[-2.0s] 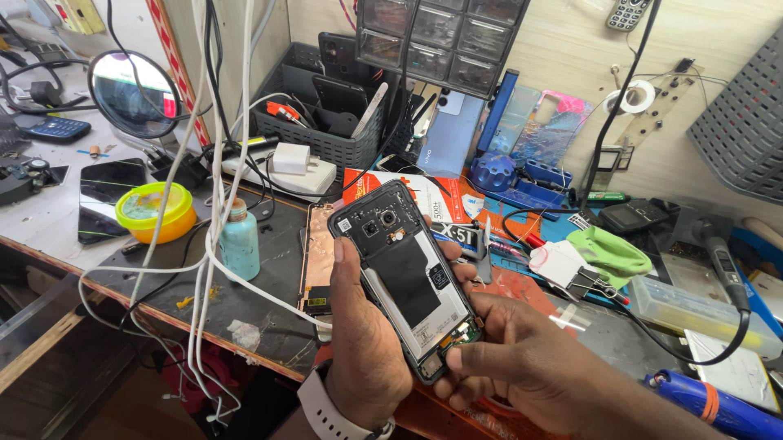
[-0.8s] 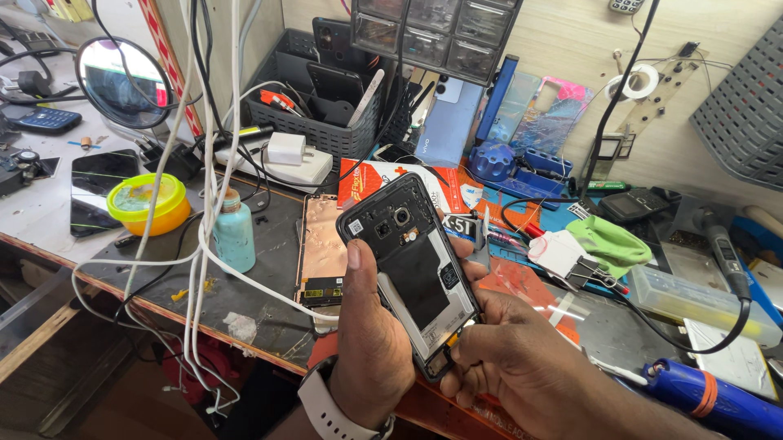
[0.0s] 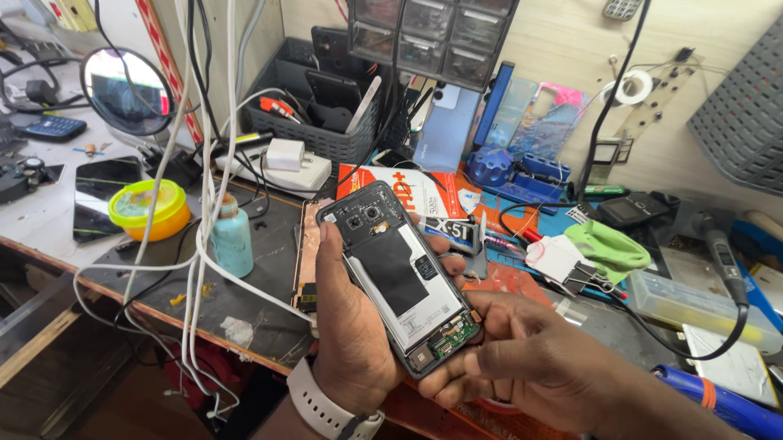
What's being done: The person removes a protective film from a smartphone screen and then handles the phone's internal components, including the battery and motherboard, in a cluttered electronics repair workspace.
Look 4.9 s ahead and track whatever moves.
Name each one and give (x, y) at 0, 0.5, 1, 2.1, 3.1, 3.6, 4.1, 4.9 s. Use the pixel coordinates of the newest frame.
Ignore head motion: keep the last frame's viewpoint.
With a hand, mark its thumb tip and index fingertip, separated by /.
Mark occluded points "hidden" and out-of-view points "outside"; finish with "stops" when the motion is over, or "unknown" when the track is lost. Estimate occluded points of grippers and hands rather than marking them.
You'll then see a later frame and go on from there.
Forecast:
left hand: (317, 226)/(411, 226) (321, 229)/(414, 223) (326, 238)/(422, 221) (324, 228)/(440, 235) (310, 233)/(409, 213) (328, 236)/(433, 226) (314, 230)/(413, 221) (336, 234)/(447, 246)
right hand: (471, 362)/(424, 321) (445, 348)/(422, 319) (449, 359)/(419, 334) (445, 343)/(418, 308) (462, 324)/(431, 329) (470, 329)/(436, 310) (463, 330)/(428, 323) (465, 333)/(431, 312)

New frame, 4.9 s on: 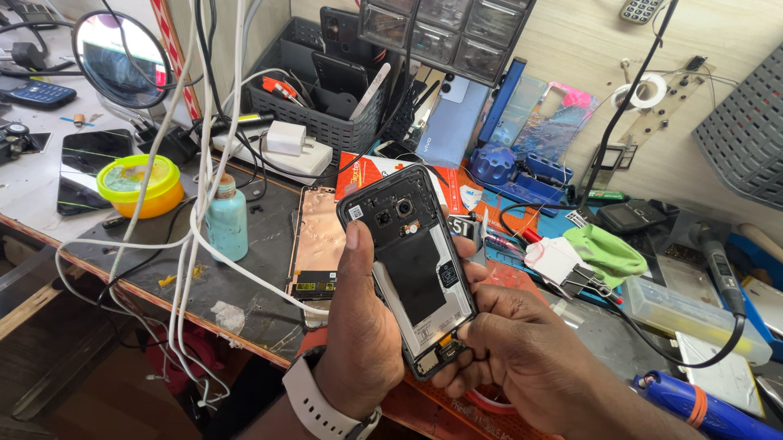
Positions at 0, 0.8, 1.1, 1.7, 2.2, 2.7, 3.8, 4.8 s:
black smartphone with exposed internals: (409, 273) (429, 237) (432, 239) (466, 244) (449, 237) (433, 235) (427, 238) (434, 236)
left hand: (344, 223)/(455, 243) (433, 324)/(428, 256) (437, 326)/(431, 250) (451, 333)/(448, 242) (446, 325)/(453, 259) (435, 317)/(435, 254) (447, 320)/(445, 267) (443, 325)/(446, 278)
right hand: (465, 331)/(431, 308) (464, 304)/(435, 293) (447, 333)/(430, 301) (466, 327)/(450, 289) (450, 325)/(443, 292) (455, 324)/(434, 280) (447, 333)/(428, 280) (458, 317)/(442, 279)

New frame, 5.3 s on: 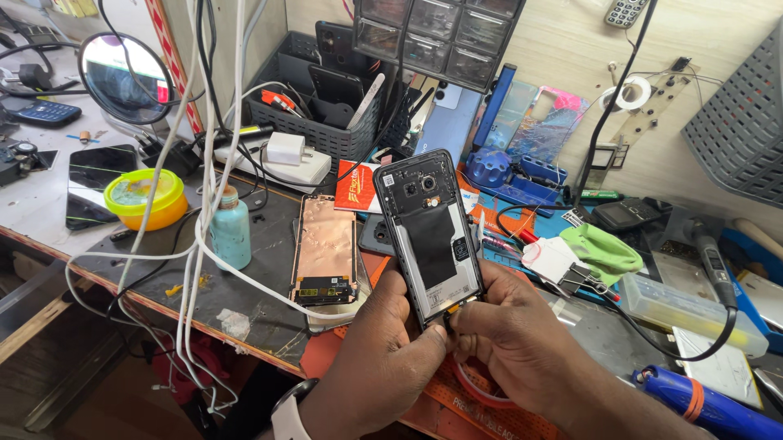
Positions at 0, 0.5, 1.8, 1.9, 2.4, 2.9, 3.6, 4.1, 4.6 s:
black smartphone with exposed internals: (429, 240) (434, 242) (403, 248) (408, 248) (432, 260) (438, 263) (446, 263) stops
left hand: (442, 331)/(448, 267) (445, 331)/(451, 289) (414, 321)/(412, 233) (413, 326)/(420, 247) (367, 260)/(440, 233) (369, 258)/(452, 234) (393, 267)/(449, 240) (403, 272)/(455, 245) (405, 275)/(456, 247)
right hand: (453, 324)/(436, 282) (458, 329)/(442, 289) (464, 318)/(477, 279) (467, 332)/(468, 315) (435, 354)/(436, 338) (438, 361)/(447, 346) (436, 365)/(436, 347) stops

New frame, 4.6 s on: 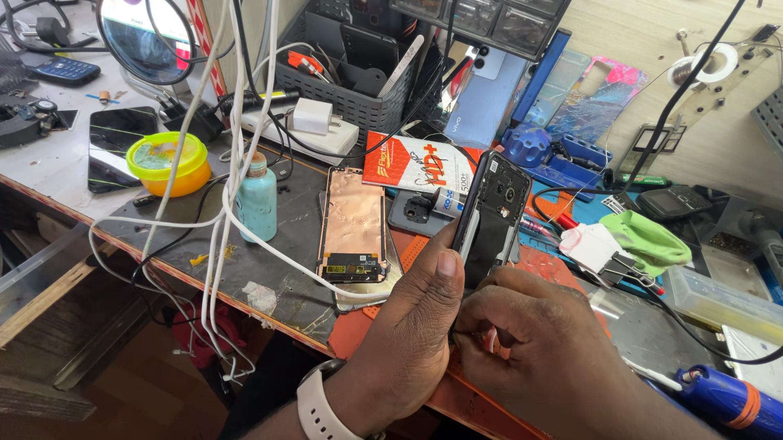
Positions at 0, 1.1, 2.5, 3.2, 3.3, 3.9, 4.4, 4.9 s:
black smartphone with exposed internals: (487, 244) (483, 245) (445, 235) (436, 235) (436, 230) (441, 227) (425, 224) (443, 238)
left hand: (445, 257)/(497, 229) (437, 251)/(490, 223) (400, 233)/(449, 219) (395, 243)/(425, 203) (396, 238)/(427, 198) (408, 238)/(436, 211) (418, 270)/(417, 203) (434, 323)/(419, 215)
right hand: (465, 350)/(463, 332) (460, 350)/(462, 333) (441, 353)/(447, 319) (438, 354)/(447, 315) (441, 354)/(450, 316) (446, 353)/(448, 312) (486, 332)/(497, 279) (482, 327)/(477, 291)

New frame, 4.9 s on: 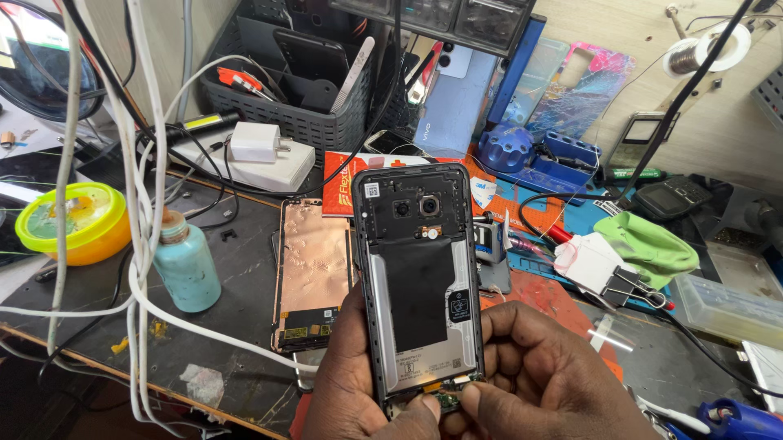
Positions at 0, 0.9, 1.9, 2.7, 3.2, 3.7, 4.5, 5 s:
black smartphone with exposed internals: (420, 288) (443, 296) (440, 288) (423, 275) (394, 275) (394, 279) (399, 275) (401, 274)
left hand: (416, 405)/(387, 267) (438, 411)/(416, 282) (436, 414)/(445, 287) (439, 393)/(427, 267) (440, 380)/(443, 277) (452, 383)/(468, 309) (450, 371)/(430, 273) (449, 380)/(444, 288)
right hand: (475, 392)/(466, 341) (486, 390)/(458, 325) (484, 389)/(463, 331) (473, 394)/(448, 322) (451, 390)/(445, 315) (460, 391)/(434, 310) (459, 372)/(428, 321) (463, 374)/(431, 316)

